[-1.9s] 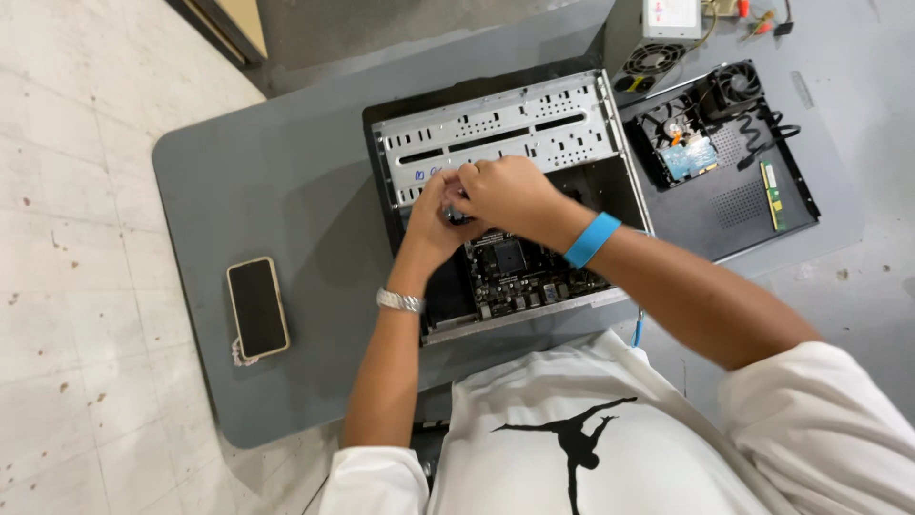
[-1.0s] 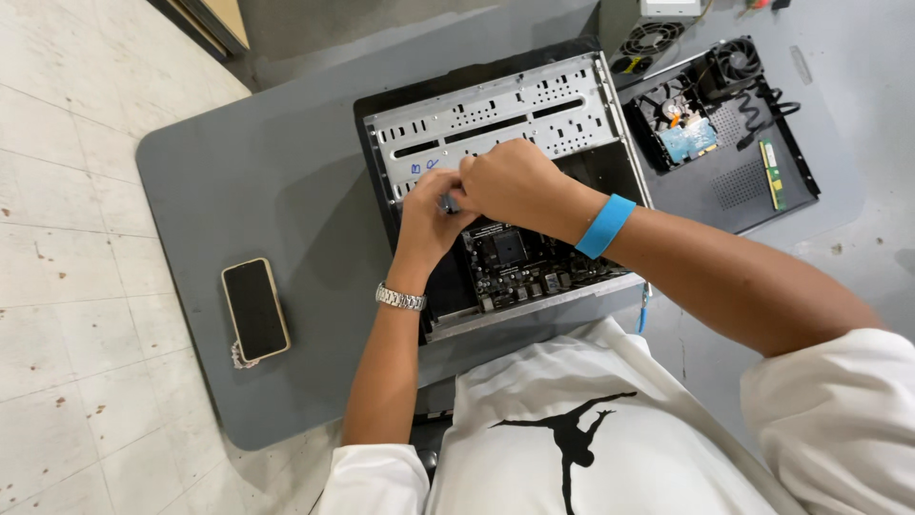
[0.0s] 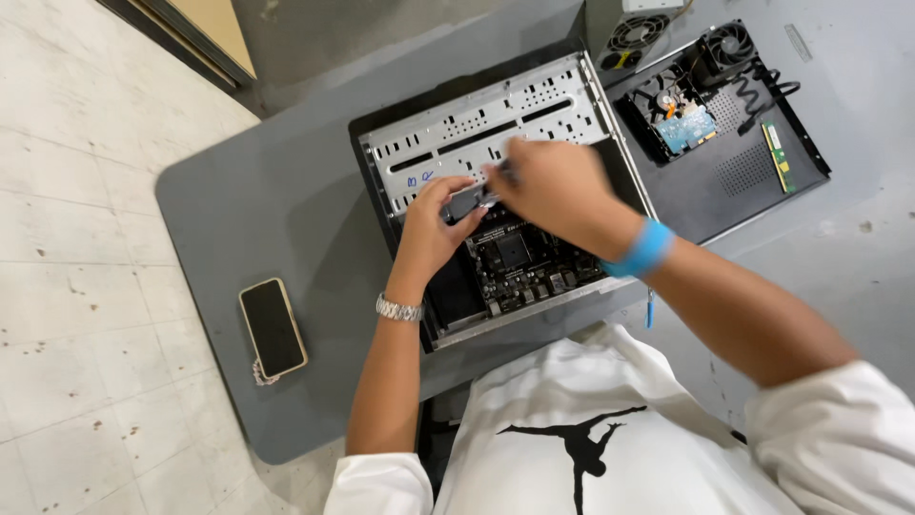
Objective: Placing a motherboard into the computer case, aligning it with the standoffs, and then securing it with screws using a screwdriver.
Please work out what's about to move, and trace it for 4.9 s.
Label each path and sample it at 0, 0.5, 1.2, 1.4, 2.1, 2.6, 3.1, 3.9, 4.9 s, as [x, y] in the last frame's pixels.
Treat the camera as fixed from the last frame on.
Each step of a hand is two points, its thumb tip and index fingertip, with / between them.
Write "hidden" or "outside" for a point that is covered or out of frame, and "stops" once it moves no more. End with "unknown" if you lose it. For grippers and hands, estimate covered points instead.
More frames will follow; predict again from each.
long screwdriver with clear and black handle: [493, 180] [837, 264] [866, 286] [858, 270] [791, 242] [677, 266] [623, 285] [721, 269] [639, 253]
small screw: hidden hidden hidden hidden [711, 157] [576, 205] [508, 199] [571, 219] hidden
left hand: [490, 217]/[477, 190] [611, 162]/[613, 156] [621, 147]/[621, 149] [626, 139]/[626, 141] [702, 176]/[699, 167] [570, 211]/[582, 208] [505, 202]/[516, 204] [545, 223]/[545, 204] [526, 263]/[527, 215]
right hand: [492, 184]/[519, 184] [825, 345]/[786, 326] [844, 332]/[846, 331] [847, 323]/[845, 316] [835, 296]/[835, 263] [725, 317]/[723, 282] [656, 334]/[660, 299] [762, 321]/[755, 266] [651, 268]/[671, 271]

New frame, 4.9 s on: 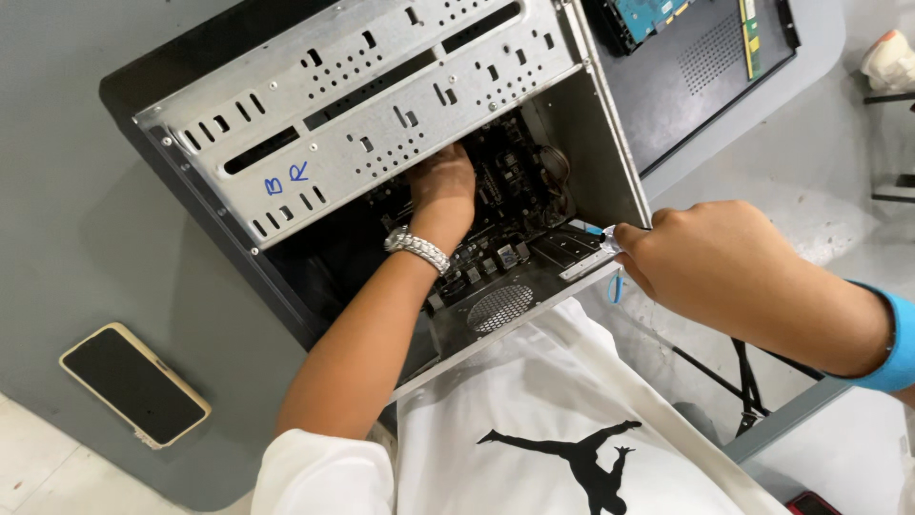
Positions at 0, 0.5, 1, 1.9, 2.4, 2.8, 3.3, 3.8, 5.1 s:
long screwdriver with clear and black handle: [612, 237] [623, 236] [625, 235] [620, 233] [629, 231] [642, 242] [614, 224] [617, 234] [628, 243]
left hand: [458, 229]/[448, 157] [400, 181]/[418, 160] [442, 195]/[453, 159] [459, 206]/[444, 143] [504, 204]/[504, 187] [634, 279]/[622, 237] [613, 258]/[623, 226] [613, 257]/[636, 223] [618, 264]/[636, 239]
right hand: [630, 261]/[651, 259] [644, 261]/[664, 256] [659, 250]/[680, 256] [676, 254]/[675, 259] [664, 227]/[645, 231] [652, 223]/[662, 259] [686, 252]/[662, 243] [663, 254]/[660, 239] [652, 273]/[691, 258]

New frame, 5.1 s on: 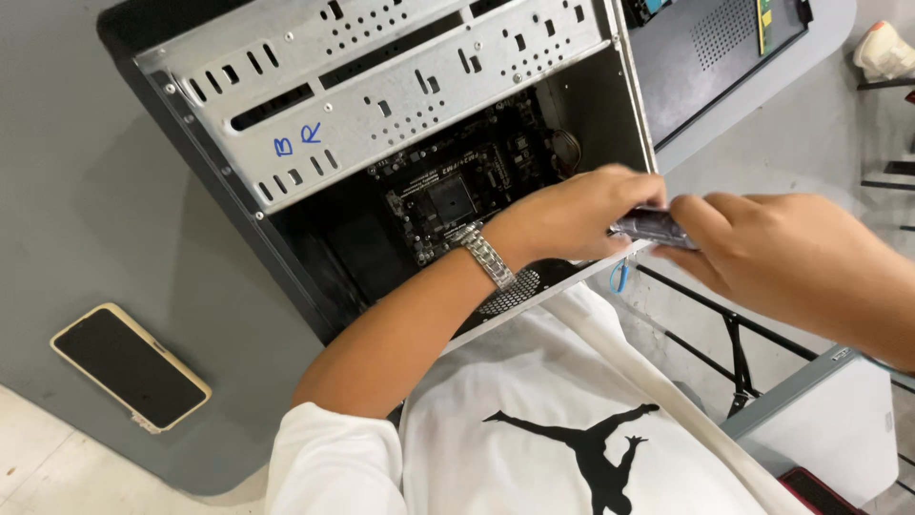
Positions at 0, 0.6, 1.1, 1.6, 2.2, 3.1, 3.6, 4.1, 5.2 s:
long screwdriver with clear and black handle: [643, 225] [640, 229] [649, 233] [661, 238] [649, 239] [653, 193] [663, 206] hidden [792, 263]
left hand: [630, 247]/[651, 221] [643, 257]/[671, 216] [653, 277]/[674, 224] [656, 266]/[679, 222] [648, 263]/[679, 244] [652, 228]/[660, 198] [643, 257]/[674, 201] [607, 221]/[634, 175] [606, 147]/[615, 131]
right hand: [667, 255]/[708, 241] [661, 270]/[682, 228] [677, 255]/[704, 232] [665, 280]/[710, 238] [675, 274]/[687, 245] [666, 202]/[683, 191] [687, 216]/[730, 212] unknown

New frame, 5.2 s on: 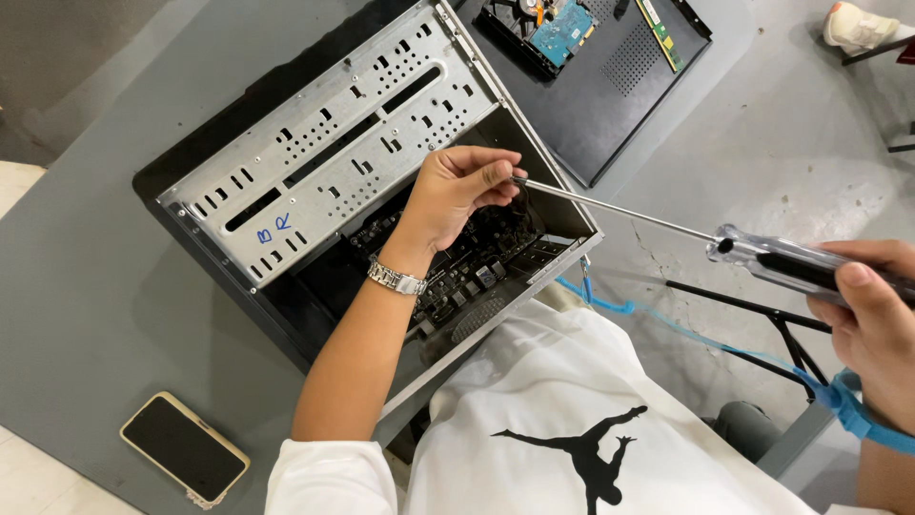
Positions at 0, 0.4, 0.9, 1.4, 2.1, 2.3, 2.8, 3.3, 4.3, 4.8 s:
long screwdriver with clear and black handle: [719, 242] [708, 238] [701, 246] [700, 244] [697, 250] [693, 255] [673, 276] [690, 247] [584, 242] [570, 238]
small screw: [515, 180] [506, 171] [504, 168] [501, 166] [501, 167] [510, 174] [508, 179] [509, 184] hidden hidden
left hand: [509, 179]/[517, 166] [505, 165]/[513, 156] [499, 161]/[508, 157] [497, 164]/[505, 153] [498, 162]/[507, 154] [503, 170]/[509, 161] [507, 174]/[512, 170] [492, 147]/[503, 156] [564, 245]/[598, 236] [561, 258]/[596, 240]
right hand: [843, 275]/[817, 263] [822, 265]/[803, 263] [803, 289]/[798, 266] [803, 289]/[790, 270] [792, 306]/[795, 277] [782, 318]/[793, 280] [741, 354]/[759, 313] [775, 298]/[783, 265] [601, 248]/[630, 258] [586, 248]/[631, 256]

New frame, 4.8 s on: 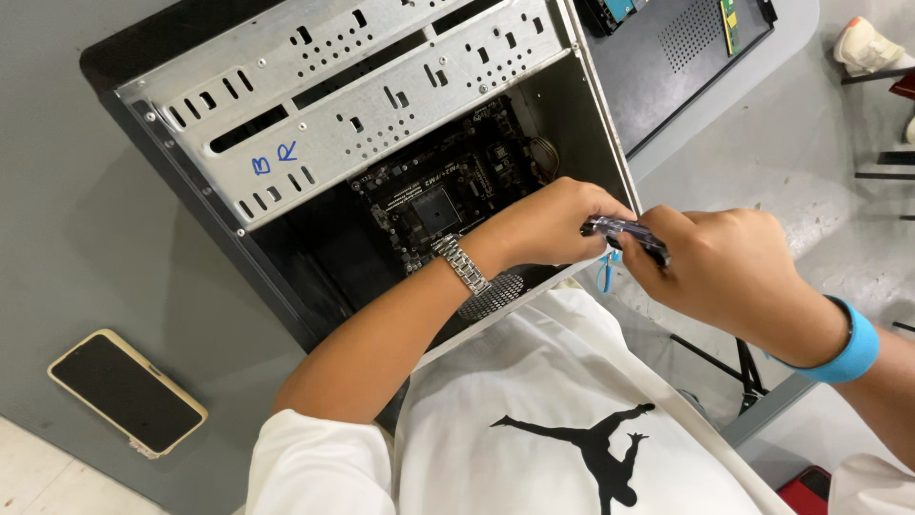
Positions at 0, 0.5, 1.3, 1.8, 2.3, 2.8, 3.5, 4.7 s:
long screwdriver with clear and black handle: [615, 229] [622, 219] [626, 232] [613, 238] [633, 234] [636, 234] [631, 242] [677, 89]
left hand: [601, 249]/[642, 235] [631, 261]/[618, 216] [630, 255]/[652, 202] [627, 270]/[656, 215] [636, 273]/[644, 215] [639, 262]/[651, 224] [633, 268]/[651, 231] [568, 213]/[563, 191]
right hand: [632, 243]/[681, 260] [649, 258]/[678, 239] [630, 263]/[659, 220] [677, 259]/[661, 238] [643, 261]/[718, 260] [646, 270]/[667, 204] [640, 278]/[685, 252] [691, 174]/[700, 177]

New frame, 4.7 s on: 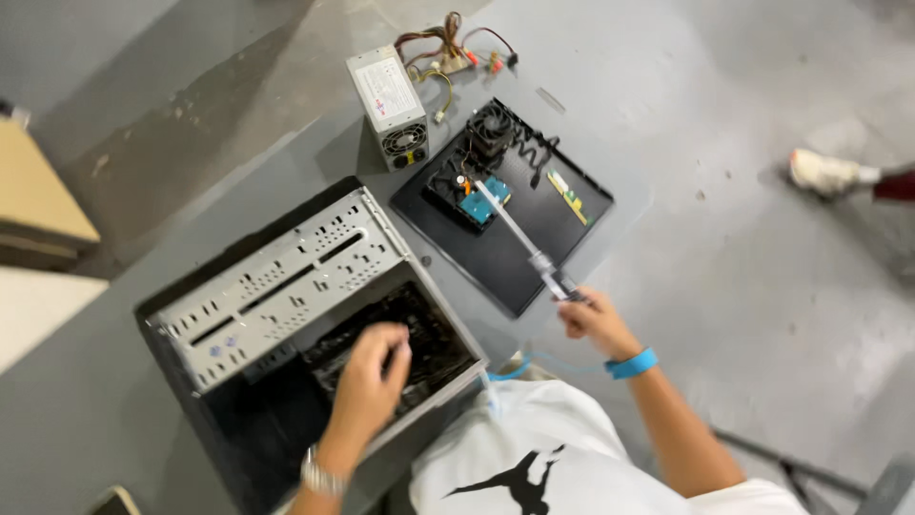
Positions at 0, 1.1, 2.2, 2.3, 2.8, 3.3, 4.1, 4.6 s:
long screwdriver with clear and black handle: [535, 256] [477, 268] stops
grey power supply with cables: [389, 106] [389, 106] [389, 106] [413, 104] [408, 130] [405, 138] [409, 121] [326, 347]
left hand: [407, 353]/[406, 339] [462, 384]/[443, 385] [454, 391]/[447, 390] [454, 389]/[446, 389] [448, 386]/[450, 388] [457, 380]/[446, 380] [339, 328]/[333, 335] [343, 458]/[342, 399]
right hand: [562, 313]/[568, 314] [507, 312]/[529, 302] [423, 180]/[424, 177] [417, 141]/[417, 100] [418, 152]/[373, 77] [422, 162]/[375, 93] [493, 165]/[406, 113] [459, 394]/[345, 330]

